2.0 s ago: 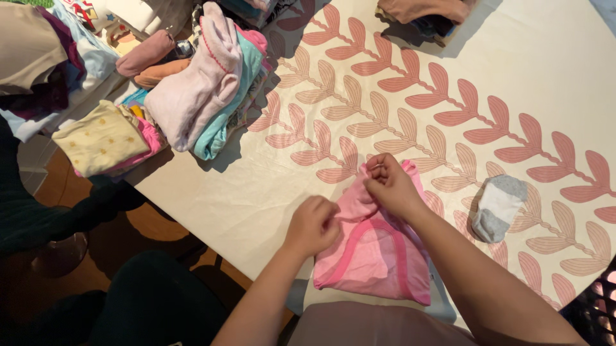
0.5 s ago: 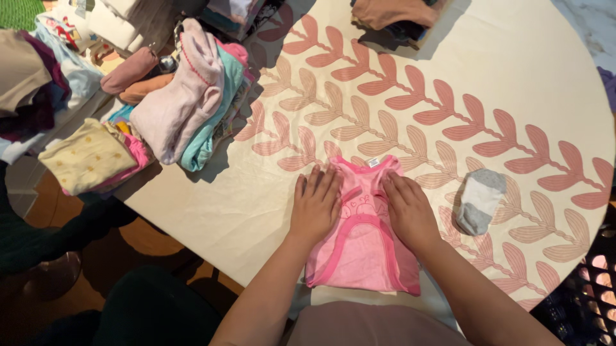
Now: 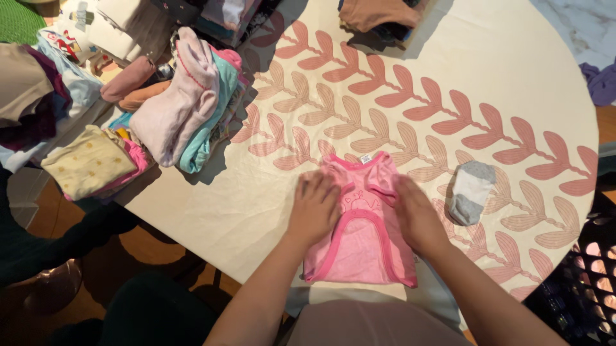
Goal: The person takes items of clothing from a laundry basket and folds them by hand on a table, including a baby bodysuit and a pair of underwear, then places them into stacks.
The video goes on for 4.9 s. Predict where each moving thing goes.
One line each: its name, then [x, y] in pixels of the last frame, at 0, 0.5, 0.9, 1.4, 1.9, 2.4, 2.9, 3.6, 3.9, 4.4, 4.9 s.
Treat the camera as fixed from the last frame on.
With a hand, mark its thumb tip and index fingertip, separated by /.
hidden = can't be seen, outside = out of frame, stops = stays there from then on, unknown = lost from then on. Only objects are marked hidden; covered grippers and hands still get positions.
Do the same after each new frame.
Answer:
pink baby bodysuit: [360, 223] [373, 231] [374, 230] [371, 227] [369, 226] [371, 206] [376, 201] [371, 199] [368, 199] [367, 201] [374, 199]
left hand: [339, 207]/[341, 186] [396, 167]/[389, 163] [400, 159]/[395, 158] [322, 307]/[340, 287] [324, 283]/[336, 275] [331, 185]/[326, 169] [354, 198]/[345, 183] [377, 223]/[375, 190] [372, 221]/[369, 188] [317, 229]/[297, 201] [354, 226]/[358, 200]
right hand: [394, 205]/[395, 183] [400, 224]/[396, 207] [401, 234]/[394, 214] [408, 314]/[392, 289] [410, 295]/[394, 278] [418, 186]/[415, 166] [409, 178]/[414, 167] [414, 178]/[419, 169] [374, 208]/[386, 175] [416, 233]/[422, 211] [405, 246]/[411, 237]

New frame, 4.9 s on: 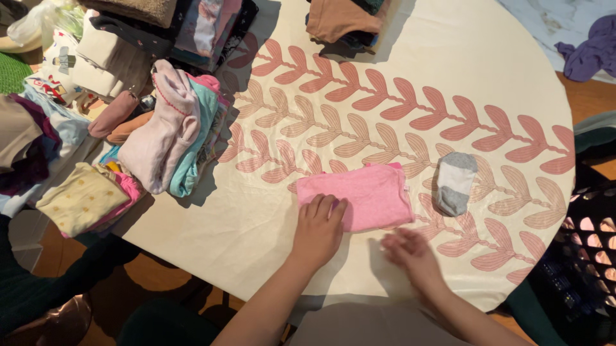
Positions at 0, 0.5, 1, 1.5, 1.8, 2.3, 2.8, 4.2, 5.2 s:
pink baby bodysuit: [356, 197] [363, 200] [378, 196] [371, 254] [371, 233] [369, 233] [356, 230] [104, 204] [93, 206]
left hand: [340, 226]/[341, 200] [342, 223]/[332, 203] [352, 220]/[333, 173] [346, 292]/[353, 273] [347, 234]/[343, 240] [344, 221]/[341, 233] [338, 216]/[321, 203] [81, 194]/[77, 199] [123, 220]/[78, 195]
right hand: [393, 239]/[399, 230] [369, 207]/[369, 196] [390, 222]/[385, 214] [397, 287]/[387, 273] [396, 225]/[399, 230] [380, 246]/[388, 226] [360, 260]/[359, 225] [95, 174]/[113, 166] [87, 180]/[95, 157]

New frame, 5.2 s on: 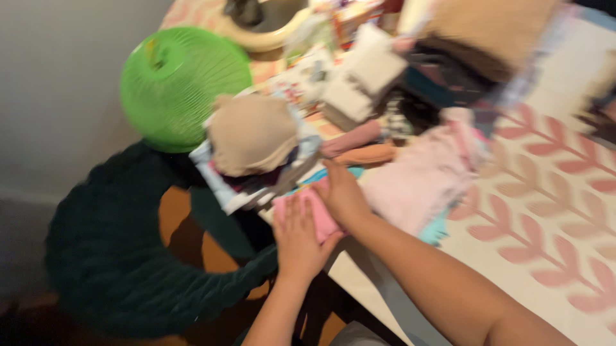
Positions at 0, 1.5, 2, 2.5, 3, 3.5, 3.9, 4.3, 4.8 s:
left hand: [340, 235]/[305, 197] outside outside outside outside outside outside outside outside
right hand: [316, 182]/[325, 160] outside outside outside outside outside outside outside outside

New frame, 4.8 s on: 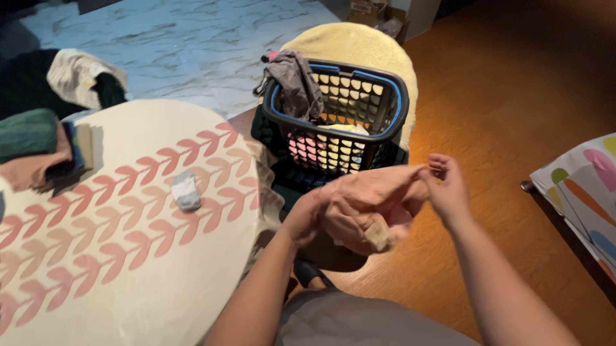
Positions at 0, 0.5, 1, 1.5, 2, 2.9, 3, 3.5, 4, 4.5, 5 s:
peach underwear: [371, 207] [311, 242] [231, 257] [175, 276] [185, 262] [160, 303] [152, 301] [140, 254] [91, 251] [114, 258] [126, 258]
left hand: [331, 195]/[344, 194] [292, 230]/[278, 215] [174, 239]/[192, 241] [114, 264]/[141, 256] [134, 282]/[140, 280] [123, 288]/[122, 271] [110, 288]/[109, 269] [92, 328]/[76, 318] [24, 342]/[22, 334] outside outside/[83, 336]
right hand: [424, 167]/[431, 155] [309, 227]/[299, 219] [279, 225]/[280, 211] [198, 260]/[192, 267] [248, 280]/[242, 263] [146, 279]/[143, 273] [148, 269]/[145, 264] [162, 179]/[162, 184] [174, 193]/[162, 189] [177, 180]/[177, 175] [208, 240]/[201, 233]

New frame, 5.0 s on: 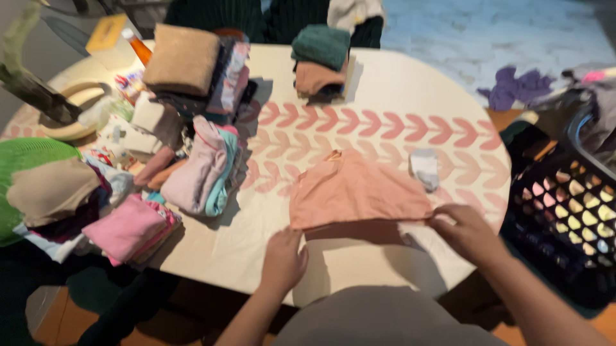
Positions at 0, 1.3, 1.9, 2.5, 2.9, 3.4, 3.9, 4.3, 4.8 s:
peach underwear: [356, 194] [360, 214] [357, 215] [358, 207] [352, 198] [348, 199] [356, 199] [353, 208] [350, 222]
left hand: [303, 248]/[298, 230] [319, 236]/[309, 239] [345, 179]/[347, 175] [339, 174]/[335, 169] [327, 202]/[328, 197] [294, 212]/[291, 211] [308, 254]/[313, 240] [295, 261]/[306, 254] [289, 259]/[286, 256]
right hand: [434, 228]/[431, 219] [406, 237]/[406, 227] [365, 175]/[362, 187] [361, 164]/[358, 158] [351, 176]/[340, 160] [348, 177]/[339, 157] [407, 248]/[395, 233] [420, 251]/[412, 243] [423, 257]/[419, 250]

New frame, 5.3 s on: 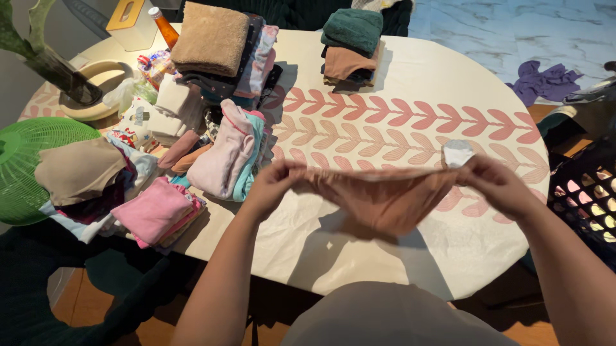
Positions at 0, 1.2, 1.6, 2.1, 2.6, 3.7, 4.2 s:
left hand: [299, 176]/[303, 170] [314, 238]/[318, 235] [316, 224]/[314, 224] [360, 240]/[360, 221] [360, 226]/[364, 218] [366, 225]/[369, 215] [365, 216]/[368, 211]
right hand: [461, 178]/[458, 178] [447, 237]/[440, 229] [445, 224]/[450, 228] [397, 242]/[395, 225] [396, 226]/[393, 222] [397, 224]/[393, 215] [394, 215]/[391, 206]

